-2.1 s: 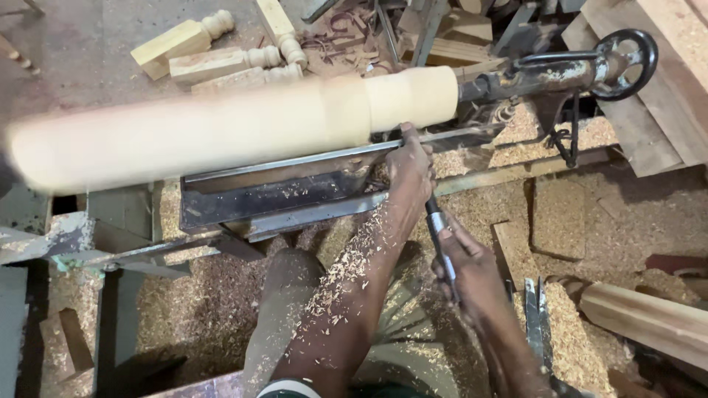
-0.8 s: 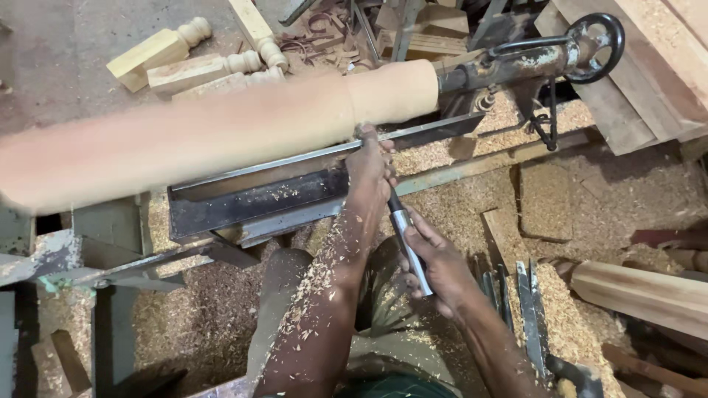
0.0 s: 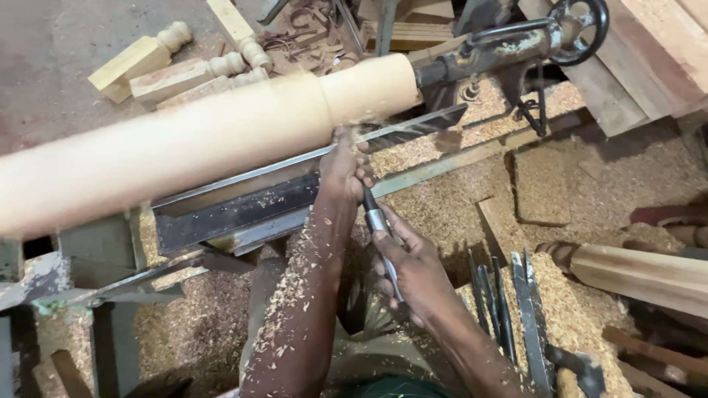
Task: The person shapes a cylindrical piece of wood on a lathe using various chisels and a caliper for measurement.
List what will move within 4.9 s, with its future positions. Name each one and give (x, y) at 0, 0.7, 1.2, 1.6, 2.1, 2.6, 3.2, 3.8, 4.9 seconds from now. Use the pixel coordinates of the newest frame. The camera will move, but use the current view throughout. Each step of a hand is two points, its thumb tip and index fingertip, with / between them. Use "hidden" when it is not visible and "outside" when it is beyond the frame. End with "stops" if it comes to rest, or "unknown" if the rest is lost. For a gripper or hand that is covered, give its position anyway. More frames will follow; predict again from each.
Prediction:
turning chisel with black and silver handle: (375, 218) (412, 217) (414, 215) (404, 215) (418, 211) (424, 206) (414, 209) (424, 205) (417, 208)
left hand: (341, 128)/(365, 147) (381, 115)/(404, 146) (372, 115)/(398, 144) (371, 114)/(396, 142) (378, 112)/(400, 138) (370, 112)/(400, 136) (369, 111)/(397, 138) (377, 106)/(403, 132) (375, 111)/(402, 137)
right hand: (378, 238)/(383, 204) (418, 232)/(423, 208) (420, 229)/(421, 202) (412, 229)/(414, 207) (426, 223)/(425, 200) (435, 219)/(431, 196) (425, 222)/(423, 201) (438, 215)/(431, 195) (430, 220)/(426, 201)

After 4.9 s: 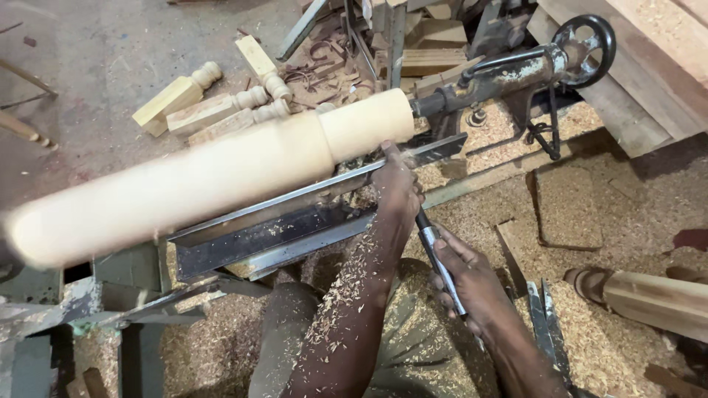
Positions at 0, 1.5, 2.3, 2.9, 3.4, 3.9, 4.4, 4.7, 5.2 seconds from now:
turning chisel with black and silver handle: (427, 234) (422, 236) (438, 229) (437, 231) (445, 226) (436, 231) (440, 231) stops
left hand: (382, 142)/(409, 165) (383, 144)/(409, 168) (388, 139)/(417, 162) (396, 136)/(421, 161) (393, 136)/(419, 159) (386, 139)/(413, 162) (398, 137)/(425, 162) (404, 132)/(428, 156) (397, 134)/(423, 158)
right hand: (438, 247)/(436, 226) (427, 253)/(427, 229) (447, 243)/(441, 220) (446, 245)/(443, 221) (455, 237)/(451, 217) (444, 242)/(444, 222) (451, 245)/(447, 223) (458, 239)/(456, 218) (453, 242)/(451, 220)

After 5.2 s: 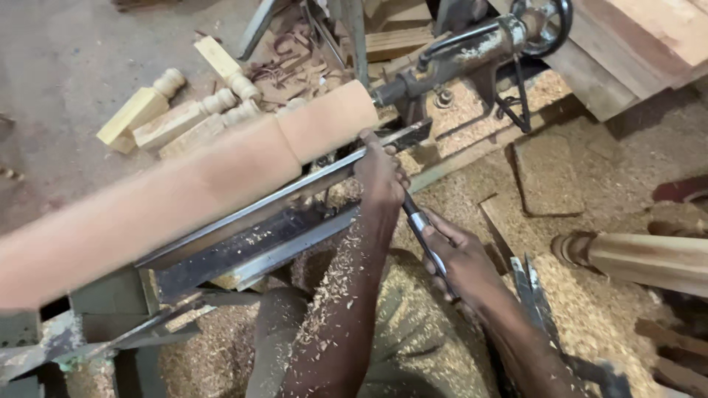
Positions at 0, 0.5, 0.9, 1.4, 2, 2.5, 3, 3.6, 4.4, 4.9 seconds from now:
turning chisel with black and silver handle: (418, 220) (423, 219) (430, 218) (432, 215) (422, 219) (414, 226) (403, 229) (390, 236) (372, 240) (366, 241)
left hand: (363, 130)/(392, 152) (369, 126)/(398, 149) (375, 126)/(404, 147) (375, 128)/(408, 147) (368, 133)/(399, 151) (362, 136)/(391, 156) (353, 140)/(384, 158) (344, 142)/(374, 163) (336, 145)/(365, 165) (338, 142)/(362, 163)
right hand: (428, 236)/(425, 213) (432, 233)/(429, 211) (438, 228)/(433, 206) (438, 229)/(440, 206) (430, 235)/(433, 209) (421, 239)/(426, 213) (410, 243)/(413, 215) (399, 252)/(400, 221) (382, 257)/(385, 225) (371, 255)/(378, 224)

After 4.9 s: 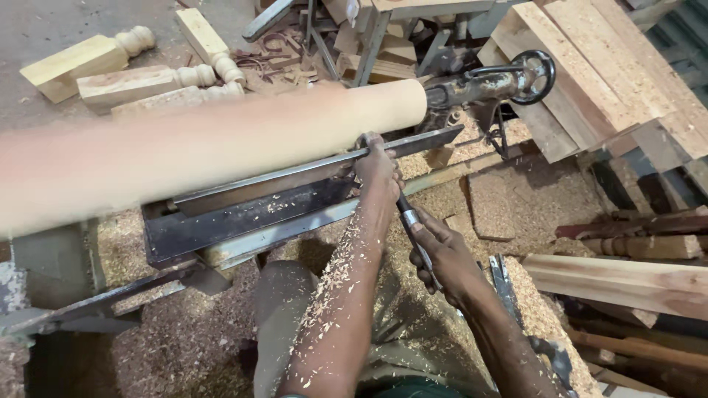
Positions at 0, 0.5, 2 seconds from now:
turning chisel with black and silver handle: (409, 218) (401, 237) (500, 363)
left hand: (373, 133)/(391, 155) (368, 155)/(380, 178) unknown
right hand: (416, 230)/(414, 207) (409, 262)/(405, 236) (502, 293)/(502, 298)

